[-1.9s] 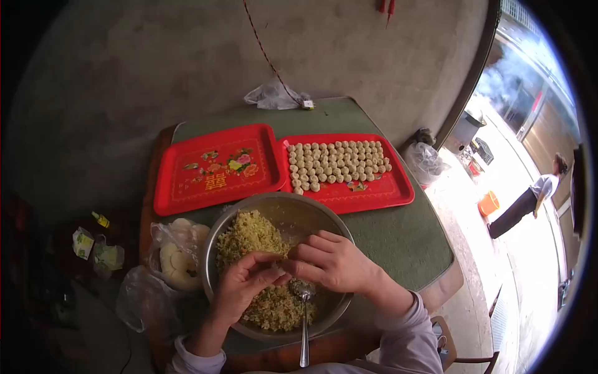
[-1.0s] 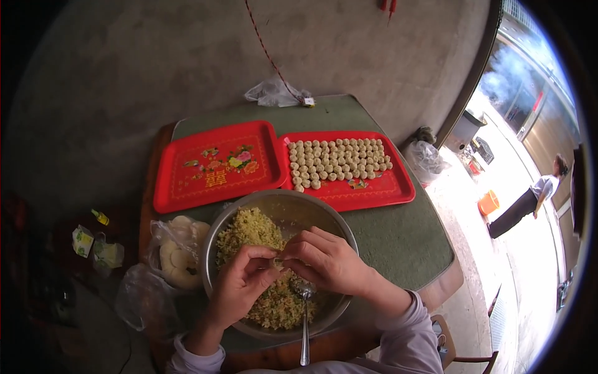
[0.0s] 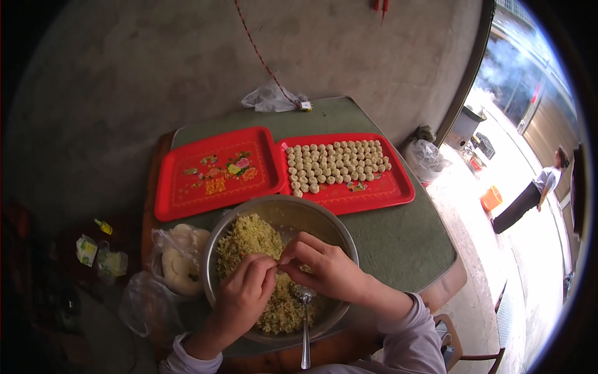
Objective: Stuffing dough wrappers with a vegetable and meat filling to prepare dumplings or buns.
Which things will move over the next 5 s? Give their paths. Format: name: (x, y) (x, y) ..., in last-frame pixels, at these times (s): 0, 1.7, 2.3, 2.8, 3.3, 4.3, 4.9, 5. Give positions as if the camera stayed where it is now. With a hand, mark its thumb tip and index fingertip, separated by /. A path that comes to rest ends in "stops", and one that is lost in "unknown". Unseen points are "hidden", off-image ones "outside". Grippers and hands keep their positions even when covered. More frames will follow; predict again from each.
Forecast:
left hand: (273, 272)/(273, 262) (255, 264)/(256, 259) (271, 270)/(268, 263) (270, 269)/(266, 252) (267, 266)/(269, 251) (271, 270)/(269, 255) (272, 279)/(269, 267) (273, 281)/(269, 269)

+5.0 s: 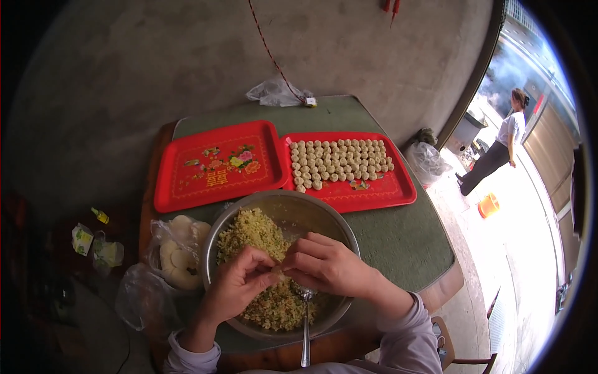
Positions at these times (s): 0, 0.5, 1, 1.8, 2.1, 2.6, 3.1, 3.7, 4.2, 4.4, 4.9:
small round dumpling: (280, 272) (280, 266) (281, 264) (287, 272) (286, 278) (279, 263) (283, 273) (282, 271) (283, 270) (281, 271) (264, 283)
left hand: (276, 277)/(272, 264) (278, 271)/(274, 263) (256, 256)/(257, 248) (276, 272)/(283, 260) (279, 278)/(283, 269) (276, 267)/(277, 251) (275, 267)/(281, 260) (270, 263)/(280, 258) (270, 260)/(278, 254) (253, 250)/(274, 243) (247, 246)/(277, 228)
right hand: (293, 273)/(292, 266) (294, 271)/(291, 263) (296, 266)/(296, 257) (302, 279)/(296, 272) (305, 282)/(296, 270) (298, 264)/(296, 255) (302, 279)/(299, 274) (297, 271)/(298, 260) (291, 277)/(290, 257) (285, 282)/(284, 260) (278, 292)/(269, 273)

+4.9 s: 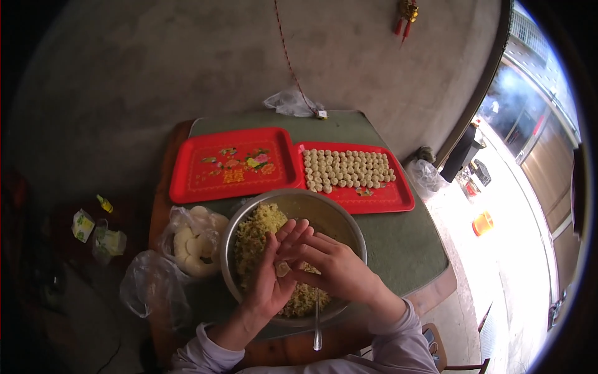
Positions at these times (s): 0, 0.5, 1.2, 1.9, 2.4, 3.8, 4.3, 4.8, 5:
small round dumpling: (282, 269) (277, 270) (274, 266) (275, 265) (388, 186) hidden hidden hidden hidden
left hand: (268, 234)/(295, 221) (264, 232)/(292, 220) (261, 231)/(288, 219) (249, 229)/(280, 217) (245, 229)/(272, 217) (301, 268)/(311, 257) (246, 266)/(256, 261) (191, 244)/(181, 241) (190, 242)/(182, 243)
right hand: (296, 278)/(290, 258) (288, 269)/(281, 259) (288, 272)/(280, 256) (286, 273)/(279, 255) (388, 185)/(391, 185) (380, 217)/(373, 215) (318, 259)/(313, 255) (311, 257)/(311, 251) (309, 255)/(309, 250)

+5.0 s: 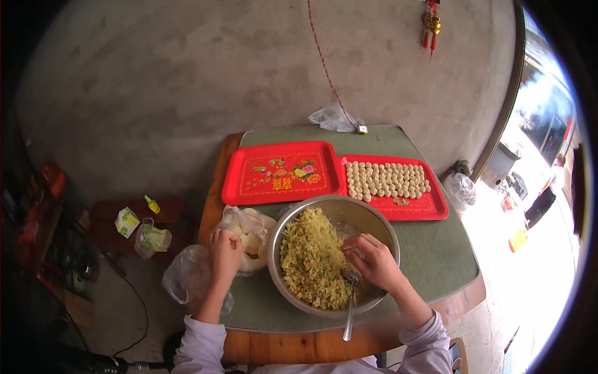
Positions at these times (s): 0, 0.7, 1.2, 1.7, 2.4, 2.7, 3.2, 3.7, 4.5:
round dough wrapper: hidden (334, 234) (335, 243) (334, 240) (334, 229) (333, 234) (328, 241) stops
left hand: (239, 241)/(232, 240) (309, 221)/(314, 221) (331, 256)/(342, 253) (325, 235)/(323, 229) (320, 231)/(323, 230) (324, 232)/(323, 227) (321, 233)/(321, 233) stops
right hand: (348, 253)/(348, 248) (342, 229)/(342, 231) (340, 244)/(345, 233) (339, 237)/(339, 231) (348, 223)/(345, 220) (341, 229)/(340, 229) (335, 237)/(339, 235) stops

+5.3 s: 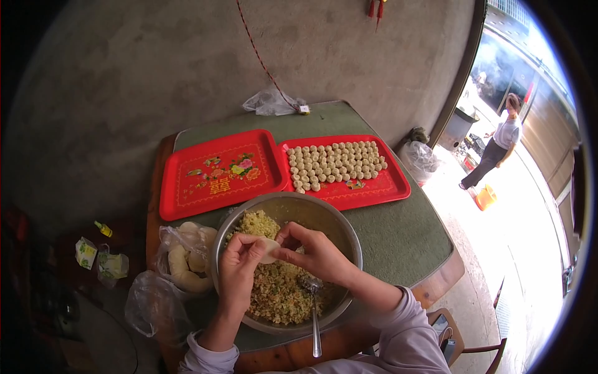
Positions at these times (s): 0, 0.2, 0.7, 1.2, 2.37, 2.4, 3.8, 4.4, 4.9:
round dough wrapper: (268, 251) (270, 252) (270, 251) (270, 250) (263, 251) (264, 252) (271, 246) (285, 243) (291, 243)
left hand: (262, 241)/(264, 243) (263, 242)/(265, 242) (263, 243)/(266, 243) (265, 244)/(268, 243) (255, 253)/(253, 252) (255, 253)/(254, 252) (263, 249)/(259, 247) (278, 253)/(273, 252) (282, 254)/(276, 252)
right hand: (276, 252)/(281, 244) (277, 250)/(282, 244) (277, 253)/(280, 245) (276, 253)/(280, 245) (275, 257)/(276, 247) (275, 257)/(276, 247) (282, 248)/(284, 237) (290, 246)/(293, 235) (295, 245)/(300, 236)

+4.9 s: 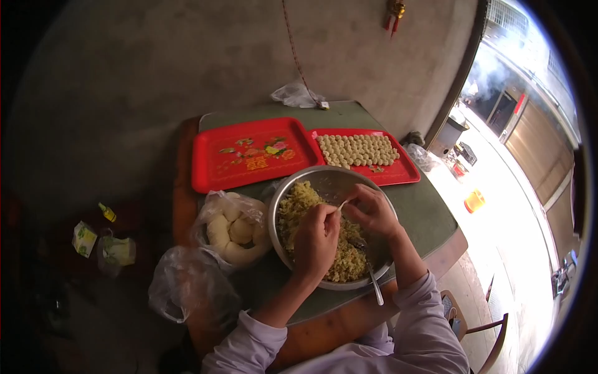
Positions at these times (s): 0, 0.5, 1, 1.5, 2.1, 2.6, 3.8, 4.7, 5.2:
round dough wrapper: (342, 206) (335, 205) (333, 208) (329, 209) (324, 211) (323, 211) (308, 208) (281, 203) (283, 204)
metal spoon: (369, 269) (369, 269) (369, 269) (369, 269) (369, 269) (369, 269) (365, 270) (334, 193) (330, 199)
left hand: (337, 215)/(331, 213) (335, 212)/(330, 214) (331, 214)/(327, 210) (324, 211)/(322, 211) (325, 209)/(322, 209) (321, 207)/(318, 208) (302, 201)/(306, 196) (277, 202)/(276, 191) (280, 202)/(280, 192)
right hand: (344, 208)/(347, 201) (340, 208)/(342, 201) (339, 209)/(340, 203) (337, 211)/(338, 204) (332, 219)/(334, 210) (331, 217)/(333, 210) (378, 292)/(366, 274) (347, 207)/(344, 197) (349, 219)/(343, 209)

